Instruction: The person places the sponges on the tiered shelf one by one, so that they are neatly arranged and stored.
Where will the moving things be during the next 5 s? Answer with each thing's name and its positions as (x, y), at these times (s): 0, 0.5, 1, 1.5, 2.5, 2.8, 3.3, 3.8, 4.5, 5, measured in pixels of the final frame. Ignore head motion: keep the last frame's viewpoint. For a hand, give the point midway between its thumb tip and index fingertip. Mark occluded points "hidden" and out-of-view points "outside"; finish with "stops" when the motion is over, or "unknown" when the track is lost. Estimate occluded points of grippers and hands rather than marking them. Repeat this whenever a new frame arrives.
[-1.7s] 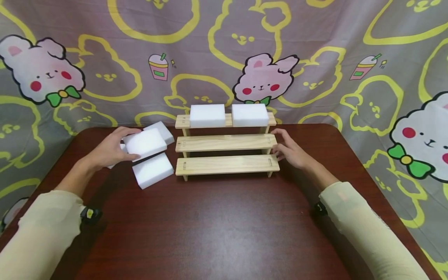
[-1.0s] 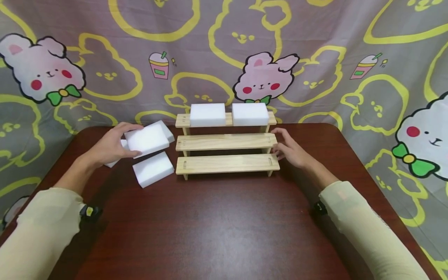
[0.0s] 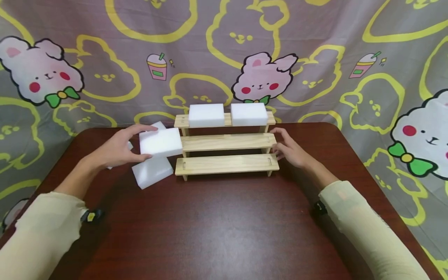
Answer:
white rectangular sponge: (160, 143) (176, 148) (192, 150) (200, 148) (224, 146) (234, 145) (246, 145) (249, 143) (251, 140) (252, 140)
left hand: (153, 144) (169, 152) (185, 152) (194, 150) (216, 146) (225, 147) (236, 148) (239, 145) stops

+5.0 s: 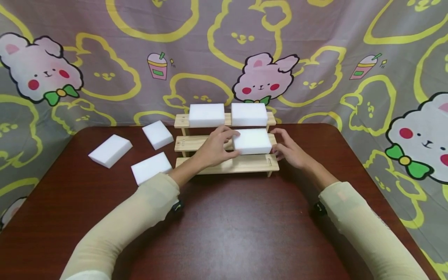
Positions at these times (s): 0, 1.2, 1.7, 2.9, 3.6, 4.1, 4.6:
left hand: (240, 144) (241, 142) (241, 142) (215, 148) (175, 151) (152, 159) (150, 170)

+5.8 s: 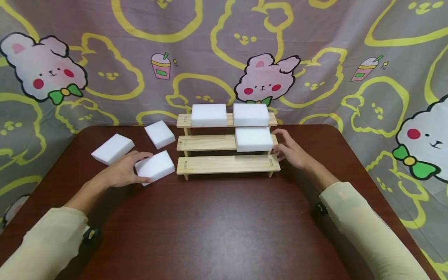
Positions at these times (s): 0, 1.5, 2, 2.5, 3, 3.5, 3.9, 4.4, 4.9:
white rectangular sponge: (155, 168) (156, 155) (154, 154) (152, 150) (158, 146) (165, 143) (175, 143) (185, 142) (189, 142)
left hand: (152, 169) (151, 157) (148, 156) (146, 150) (151, 149) (159, 147) (168, 147) (179, 147) (183, 147)

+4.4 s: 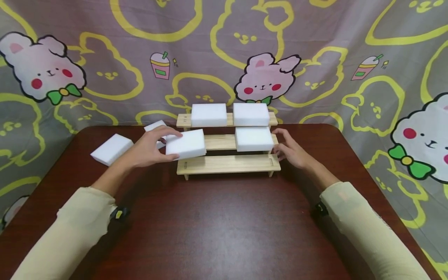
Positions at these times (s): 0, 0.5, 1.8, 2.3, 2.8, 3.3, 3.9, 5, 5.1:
white rectangular sponge: (186, 144) (190, 144) (207, 142) (208, 142) (210, 140) stops
left hand: (179, 147) (183, 147) (198, 145) (197, 145) (200, 143) stops

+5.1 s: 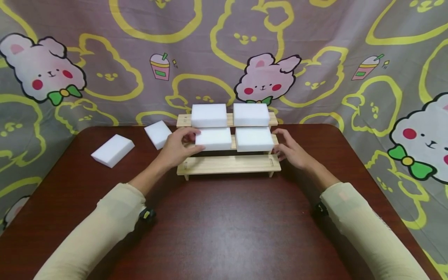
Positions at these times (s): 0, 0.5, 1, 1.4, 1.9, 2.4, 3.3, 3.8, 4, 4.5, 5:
white rectangular sponge: (113, 150) (113, 150) (113, 150) (113, 150) (113, 150) (112, 149) (110, 147) (119, 144) (122, 143) (127, 139) (134, 134)
left hand: (201, 141) (186, 141) (158, 141) (139, 142) (128, 142) (113, 149) (105, 150) (115, 146) (119, 145) (126, 141) (132, 135)

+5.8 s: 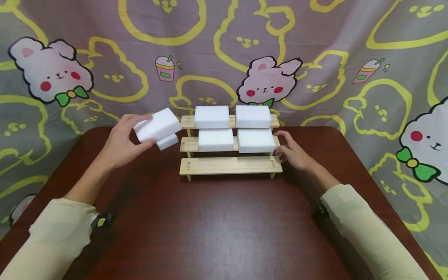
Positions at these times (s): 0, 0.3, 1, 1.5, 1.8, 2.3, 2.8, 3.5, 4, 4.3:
white rectangular sponge: (158, 127) (167, 126) (190, 124) (209, 132) (222, 140) (237, 155) (245, 161) (256, 168) (264, 170) (268, 167)
left hand: (152, 129) (161, 129) (182, 127) (200, 134) (213, 144) (228, 158) (237, 164) (248, 170) (256, 173) (260, 167)

